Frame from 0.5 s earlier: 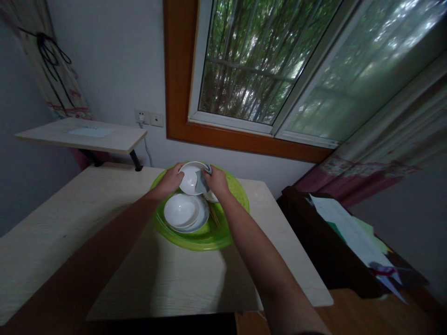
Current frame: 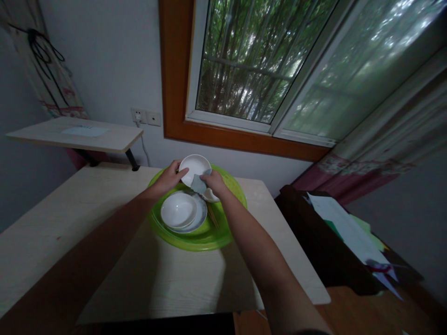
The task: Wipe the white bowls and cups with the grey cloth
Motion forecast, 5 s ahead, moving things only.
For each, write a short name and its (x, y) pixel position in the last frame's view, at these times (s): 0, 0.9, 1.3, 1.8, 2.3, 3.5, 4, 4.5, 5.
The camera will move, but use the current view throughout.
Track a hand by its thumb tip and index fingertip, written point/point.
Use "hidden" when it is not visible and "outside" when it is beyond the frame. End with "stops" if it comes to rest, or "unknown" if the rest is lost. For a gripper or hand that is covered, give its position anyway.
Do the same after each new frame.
white bowl with red and black pattern: (195, 171) (193, 176) (193, 173) (193, 175) (194, 174) (193, 175) (191, 180) (195, 171) (193, 181)
left hand: (188, 169)/(186, 164) (183, 175)/(188, 164) (181, 177)/(186, 164) (183, 175)/(186, 160) (182, 177)/(188, 163) (182, 177)/(188, 165) (182, 175)/(188, 171) (187, 173)/(187, 165) (183, 180)/(191, 171)

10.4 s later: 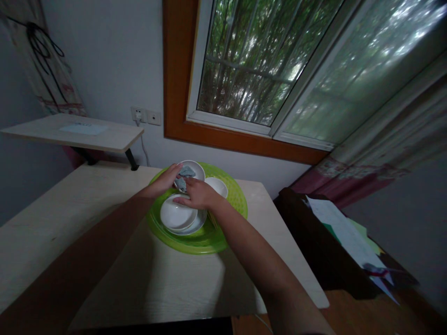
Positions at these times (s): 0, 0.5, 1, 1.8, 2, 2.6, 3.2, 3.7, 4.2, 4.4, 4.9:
grey cloth: (184, 176) (188, 176) (187, 175) (184, 176) (190, 173) (183, 175) (186, 174) (204, 166) (208, 174) (206, 169) (207, 180)
right hand: (175, 201)/(179, 182) (174, 196)/(190, 188) (174, 201)/(181, 180) (174, 201)/(184, 188) (174, 198)/(183, 174) (175, 201)/(183, 188) (177, 195)/(188, 186) (220, 159)/(219, 172) (210, 163)/(206, 174) (198, 175)/(197, 174) (207, 172)/(204, 171)

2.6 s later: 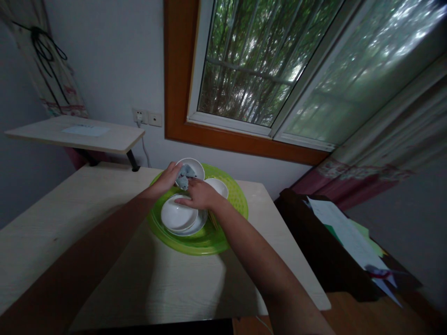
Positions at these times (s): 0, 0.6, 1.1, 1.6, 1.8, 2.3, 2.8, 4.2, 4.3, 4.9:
grey cloth: (184, 176) (187, 175) (205, 167) (209, 175) (207, 170) (208, 181) (200, 164) (209, 173) (205, 170) (201, 178)
right hand: (176, 202)/(183, 189) (178, 195)/(189, 187) (221, 160)/(220, 173) (211, 164)/(206, 174) (199, 176)/(198, 174) (208, 173)/(205, 172) (201, 178)/(197, 168) (212, 164)/(205, 172) (207, 165)/(202, 170) (202, 168)/(199, 167)

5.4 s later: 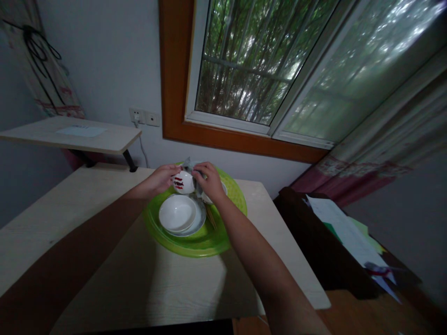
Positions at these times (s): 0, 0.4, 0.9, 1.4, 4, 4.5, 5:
grey cloth: (193, 174) (203, 182) (204, 181) (191, 180) (193, 173) (203, 184) (194, 183)
right hand: (194, 173)/(192, 171) (199, 173)/(199, 173) (201, 173)/(201, 172) (192, 179)/(190, 178) (201, 177)/(192, 174) (207, 175)/(203, 175) (195, 176)/(190, 173)

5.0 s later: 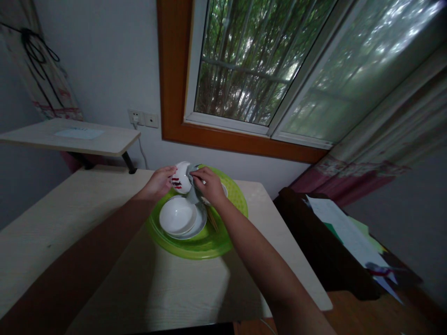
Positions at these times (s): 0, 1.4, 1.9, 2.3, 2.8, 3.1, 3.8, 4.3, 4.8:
grey cloth: (193, 184) (192, 182) (203, 187) (191, 168) (204, 188) (196, 190) (191, 183) (191, 186) (198, 179)
right hand: (195, 177)/(190, 175) (194, 180)/(189, 179) (208, 174)/(202, 169) (200, 177)/(190, 173) (207, 175)/(201, 170) (200, 179)/(199, 178) (194, 177)/(191, 171) (193, 185)/(190, 183) (203, 170)/(198, 166)

